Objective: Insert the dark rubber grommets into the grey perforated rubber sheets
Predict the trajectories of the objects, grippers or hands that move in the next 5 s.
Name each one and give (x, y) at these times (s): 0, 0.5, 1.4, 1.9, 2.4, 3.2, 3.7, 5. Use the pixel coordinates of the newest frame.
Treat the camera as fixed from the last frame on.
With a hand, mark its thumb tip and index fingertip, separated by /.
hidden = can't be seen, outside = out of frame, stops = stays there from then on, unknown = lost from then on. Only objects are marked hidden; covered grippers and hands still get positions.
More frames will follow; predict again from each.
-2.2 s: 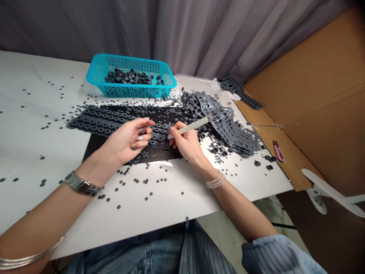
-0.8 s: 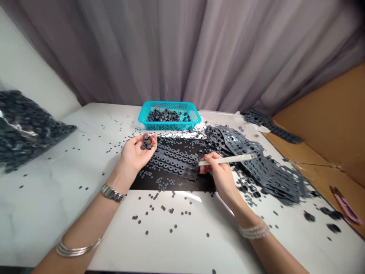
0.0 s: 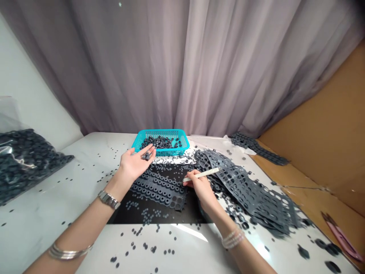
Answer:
flat metal hand tool: (201, 174) (204, 178) (217, 178) (201, 183) (197, 184) (204, 180) (201, 181) (198, 183)
grey perforated rubber sheet: (158, 188) (158, 188) (151, 178) (146, 181) (146, 181) (146, 175) (150, 178) (153, 181)
handful of dark rubber grommets: hidden hidden hidden hidden hidden (167, 180) hidden (155, 180)
left hand: (136, 147)/(149, 145) (140, 119)/(144, 126) (189, 174)/(192, 174) (173, 183)/(171, 182) (178, 191)/(176, 195) (163, 177)/(167, 173) (178, 185)/(180, 186) (163, 173)/(162, 175)
right hand: (186, 171)/(189, 178) (187, 177)/(189, 186) (198, 172)/(200, 177) (182, 182)/(185, 192) (181, 184)/(184, 193) (187, 176)/(188, 185) (183, 179)/(186, 188) (181, 180)/(183, 189)

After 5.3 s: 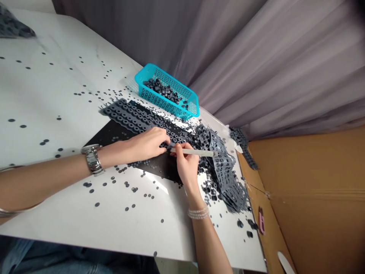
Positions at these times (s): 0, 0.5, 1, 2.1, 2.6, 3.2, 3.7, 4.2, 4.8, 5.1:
flat metal hand tool: (194, 152) (192, 151) (199, 144) (200, 147) (195, 145) (190, 144) (190, 144) (200, 148) (211, 151) (211, 151)
handful of dark rubber grommets: (156, 129) (157, 130) (158, 131) (156, 127) (156, 127) (150, 123) (145, 119) (155, 126) (156, 130) (160, 131)
left hand: (165, 147)/(171, 147) (168, 137)/(167, 139) (164, 126)/(166, 122) (164, 120)/(163, 118) (166, 121)/(168, 123) (166, 138)/(167, 139) (161, 117)/(160, 116) (161, 122)/(161, 118) (165, 124)/(164, 123) (168, 121)/(167, 125)
right hand: (178, 142)/(175, 152) (176, 142)/(174, 152) (184, 137)/(181, 145) (185, 137)/(181, 145) (179, 136)/(176, 144) (175, 137)/(173, 146) (175, 136)/(173, 146) (186, 137)/(180, 145) (197, 137)/(192, 145) (196, 137)/(191, 146)

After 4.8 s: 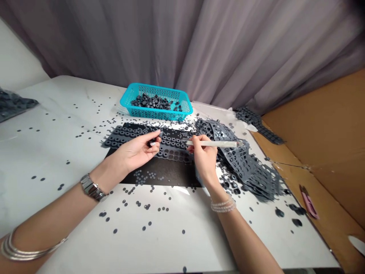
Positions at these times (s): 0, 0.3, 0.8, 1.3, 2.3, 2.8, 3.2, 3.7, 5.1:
flat metal hand tool: (214, 144) (213, 144) (224, 140) (238, 143) (192, 147) (190, 144) (200, 144) (189, 148) (190, 142)
handful of dark rubber grommets: (152, 142) (156, 142) (173, 133) (162, 100) hidden hidden hidden hidden hidden
handful of dark rubber grommets: hidden hidden hidden hidden hidden hidden (155, 141) hidden (144, 145)
left hand: (159, 133)/(157, 134) (161, 130)/(160, 134) (182, 123)/(179, 127) (171, 81)/(171, 85) (165, 154)/(168, 152) (160, 140)/(160, 141) (149, 141)/(157, 134) (163, 155)/(165, 154) (156, 130)/(157, 132)
right hand: (194, 135)/(192, 145) (193, 135)/(191, 146) (207, 131)/(203, 140) (223, 131)/(216, 139) (175, 146)/(175, 156) (174, 147)/(175, 156) (180, 141)/(179, 152) (171, 146)/(172, 157) (175, 139)/(175, 149)

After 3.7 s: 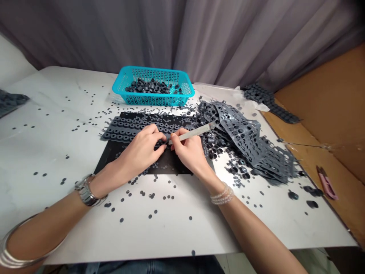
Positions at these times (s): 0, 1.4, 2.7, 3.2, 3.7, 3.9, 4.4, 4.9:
flat metal hand tool: (192, 134) (193, 127) (202, 125) (198, 128) (186, 132) (182, 131) (198, 127) (189, 128)
grey perforated rubber sheet: (152, 132) (158, 133) (158, 133) (158, 133) (153, 129) (152, 129) (159, 134) (159, 134)
handful of dark rubber grommets: hidden (143, 134) (136, 139) (144, 138) (153, 142) (149, 140) (139, 136) hidden
left hand: (164, 143)/(167, 143) (154, 117)/(155, 119) (152, 125)/(151, 125) (147, 130)/(151, 125) (159, 145)/(163, 144) (159, 142)/(158, 147) (149, 126)/(149, 123) (158, 126)/(158, 132)
right hand: (173, 133)/(174, 145) (176, 126)/(177, 136) (182, 122)/(181, 132) (175, 125)/(176, 135) (166, 133)/(168, 144) (165, 134)/(168, 144) (176, 124)/(176, 135) (170, 129)/(171, 139)

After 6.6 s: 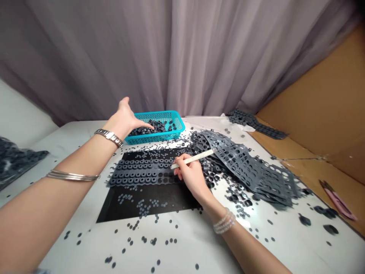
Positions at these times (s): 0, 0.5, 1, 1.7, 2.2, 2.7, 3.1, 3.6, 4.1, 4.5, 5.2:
flat metal hand tool: (194, 158) (185, 163) (178, 165) (186, 161) (180, 163) (178, 165) (177, 164) (182, 163) (175, 168) (174, 168) (185, 162)
grey perforated rubber sheet: (159, 172) (159, 172) (154, 168) (155, 172) (155, 172) (155, 169) (152, 175) (152, 175) (152, 175) (147, 179) (147, 179)
handful of dark rubber grommets: hidden hidden hidden (147, 162) (150, 171) (153, 179) (146, 176) (135, 170) (128, 167) (122, 164) (137, 172)
right hand: (176, 157)/(177, 166) (166, 163)/(169, 173) (161, 166)/(164, 176) (166, 160)/(168, 171) (163, 166)/(165, 176) (161, 168)/(164, 179) (161, 169)/(164, 179) (162, 164)/(164, 175) (156, 170)/(159, 181) (156, 170)/(160, 180) (164, 161)/(167, 171)

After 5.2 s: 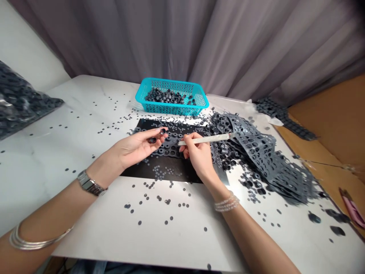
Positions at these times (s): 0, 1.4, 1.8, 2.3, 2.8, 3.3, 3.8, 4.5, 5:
flat metal hand tool: (206, 139) (199, 139) (210, 130) (192, 138) (188, 137) (203, 137) (192, 141) (187, 143) (203, 138)
handful of dark rubber grommets: (154, 139) (144, 135) (155, 136) (152, 136) (150, 136) (147, 135) stops
left hand: (159, 132)/(163, 127) (155, 126)/(153, 126) (157, 131)/(158, 127) (162, 137)/(167, 137) (164, 145)/(166, 147) (154, 129)/(154, 126) (157, 130)/(154, 134) (164, 149)/(165, 153) (154, 131)/(153, 127)
right hand: (184, 133)/(185, 144) (179, 135)/(181, 146) (188, 124)/(187, 131) (173, 136)/(174, 147) (170, 139)/(172, 149) (182, 131)/(180, 142) (173, 140)/(174, 151) (171, 143)/(173, 154) (182, 134)/(181, 145)

